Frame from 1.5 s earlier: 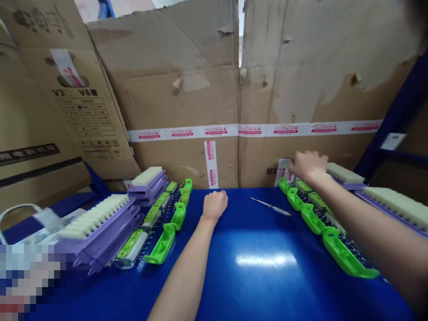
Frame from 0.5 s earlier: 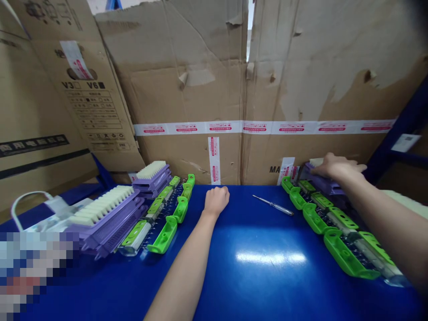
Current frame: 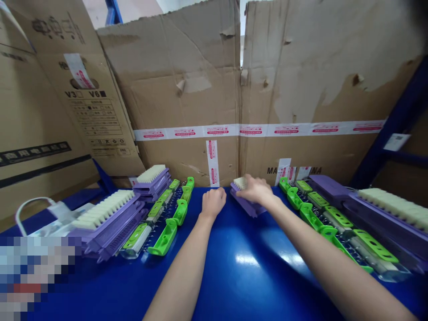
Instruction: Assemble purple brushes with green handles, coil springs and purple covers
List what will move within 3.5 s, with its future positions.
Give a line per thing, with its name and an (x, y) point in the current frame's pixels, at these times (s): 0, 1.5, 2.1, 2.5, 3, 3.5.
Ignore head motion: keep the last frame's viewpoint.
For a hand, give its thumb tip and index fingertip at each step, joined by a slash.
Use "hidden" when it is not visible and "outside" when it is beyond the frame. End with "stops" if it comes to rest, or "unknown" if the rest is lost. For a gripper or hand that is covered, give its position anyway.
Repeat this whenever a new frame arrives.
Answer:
purple brush with white bristles: (246, 194) (240, 192) (235, 194) stops
green plastic handle: (351, 255) (351, 255) (351, 255) (351, 255) (344, 255) (338, 254)
left hand: (222, 191)/(221, 196) (228, 186)/(225, 189) (239, 204)/(226, 187) (230, 200)/(223, 183) (232, 202)/(230, 187) (232, 202)/(227, 185)
right hand: (238, 192)/(247, 180) (244, 203)/(246, 187) (246, 199)/(243, 188) (247, 203)/(242, 191) (307, 259)/(300, 234) (347, 284)/(339, 256)

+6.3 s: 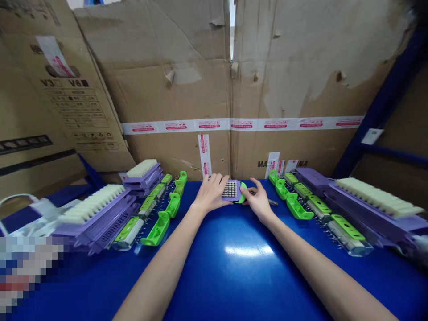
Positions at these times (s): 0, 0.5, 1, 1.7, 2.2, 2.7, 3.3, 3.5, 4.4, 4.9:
green plastic handle: (242, 192) (240, 191) (238, 192) (240, 191) (238, 191) (236, 187) (234, 186) (233, 183) (233, 179) (234, 194)
left hand: (232, 201)/(229, 177) (231, 199)/(233, 181) (229, 200)/(233, 181) (230, 199)/(235, 183) (228, 200)/(233, 182) (225, 200)/(231, 182) (223, 201)/(228, 183) (222, 201)/(226, 182) (219, 197)/(216, 177) (221, 196)/(209, 176)
right hand: (241, 186)/(249, 178) (240, 189)/(246, 175) (238, 190)/(244, 175) (234, 192)/(244, 176) (233, 191)/(242, 176) (234, 191)/(241, 178) (234, 191)/(240, 180) (234, 191)/(240, 179) (242, 187)/(248, 178) (240, 191)/(245, 179)

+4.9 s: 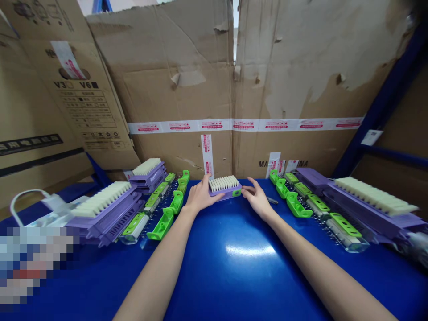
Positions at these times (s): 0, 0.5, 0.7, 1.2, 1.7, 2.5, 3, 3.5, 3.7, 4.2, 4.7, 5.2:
purple brush with white bristles: (225, 187) (225, 186) (225, 185) (222, 182) (222, 181) (222, 181) (219, 177) stops
metal coil spring: (332, 234) (332, 234) (332, 234) (332, 234) (332, 234) (325, 226) (254, 195) (253, 210) stops
flat green slotted plate: (345, 225) (345, 225) (345, 225) (345, 225) (345, 225) (345, 225) (345, 225) (345, 225) (344, 223) (340, 220) (340, 218) (336, 212)
left hand: (223, 194)/(212, 175) (222, 187)/(217, 176) (223, 188)/(217, 177) (225, 192)/(219, 178) (225, 192)/(218, 179) (227, 192)/(219, 177) (243, 207)/(241, 192) (241, 205)/(237, 202) stops
right hand: (242, 189)/(246, 178) (240, 191)/(244, 178) (240, 192)/(243, 178) (242, 192)/(238, 178) (316, 227)/(316, 222) (322, 223)/(320, 220) (268, 214)/(261, 204) (276, 222)/(268, 209) (317, 215)/(319, 206) (332, 219)/(334, 215) (338, 219)/(337, 216) (344, 217)/(336, 216)

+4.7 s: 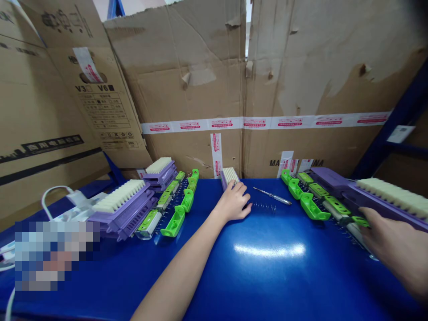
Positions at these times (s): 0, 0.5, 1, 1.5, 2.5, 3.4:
metal coil spring: (264, 207) (264, 207) (251, 195) (241, 193) (255, 186) (264, 184)
flat green slotted plate: (362, 222) (358, 215) (284, 199) (249, 196) (253, 203) (253, 203)
left hand: (252, 205)/(247, 200) (251, 205)/(246, 200) (249, 202)/(243, 197) (242, 198)/(235, 192) (247, 192)/(247, 182) (252, 201)/(252, 193)
right hand: (360, 223)/(359, 220) (368, 221)/(357, 219) (293, 200)/(283, 193) (255, 195)/(247, 189) (262, 188)/(257, 181) (261, 181)/(262, 180)

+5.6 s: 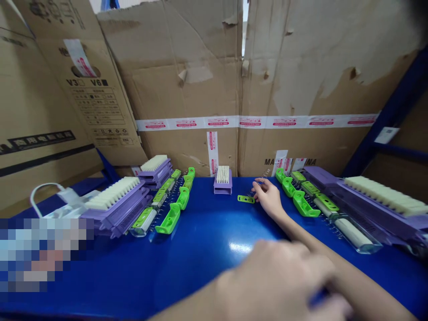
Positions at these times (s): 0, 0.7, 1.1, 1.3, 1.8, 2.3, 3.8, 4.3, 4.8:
right hand: (253, 182)/(254, 181) (256, 181)/(256, 181) (258, 180)/(259, 179) (258, 180)/(259, 179) (257, 181)/(257, 180) (254, 184)/(254, 179) (253, 183)/(253, 182) (256, 185)/(256, 184) (248, 191)/(248, 191)

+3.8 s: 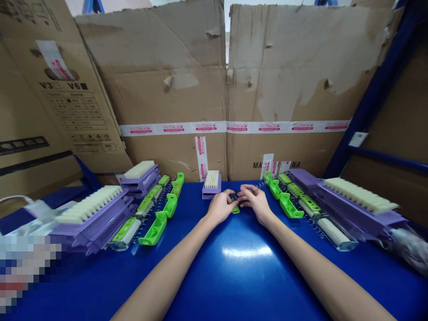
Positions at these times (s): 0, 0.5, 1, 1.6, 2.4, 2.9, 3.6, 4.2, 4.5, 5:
metal coil spring: (246, 193) (248, 193) (251, 194) (251, 193) (255, 195) (252, 203) (242, 211) (245, 193) (249, 190) (249, 191)
left hand: (238, 202)/(236, 194) (239, 201)/(236, 195) (239, 205)/(235, 198) (241, 201)/(238, 201) (236, 194)/(233, 198) (235, 194)/(233, 198) (234, 200)/(233, 201) (232, 195)/(232, 196) (236, 208)/(234, 204) (243, 214)/(231, 206)
right hand: (240, 188)/(241, 187) (244, 190)/(244, 189) (236, 196)/(236, 195) (238, 193)/(236, 192) (234, 200)/(237, 198) (232, 202)/(233, 198) (230, 205)/(230, 202) (233, 200)/(233, 197) (236, 194)/(240, 191) (236, 195)/(238, 190)

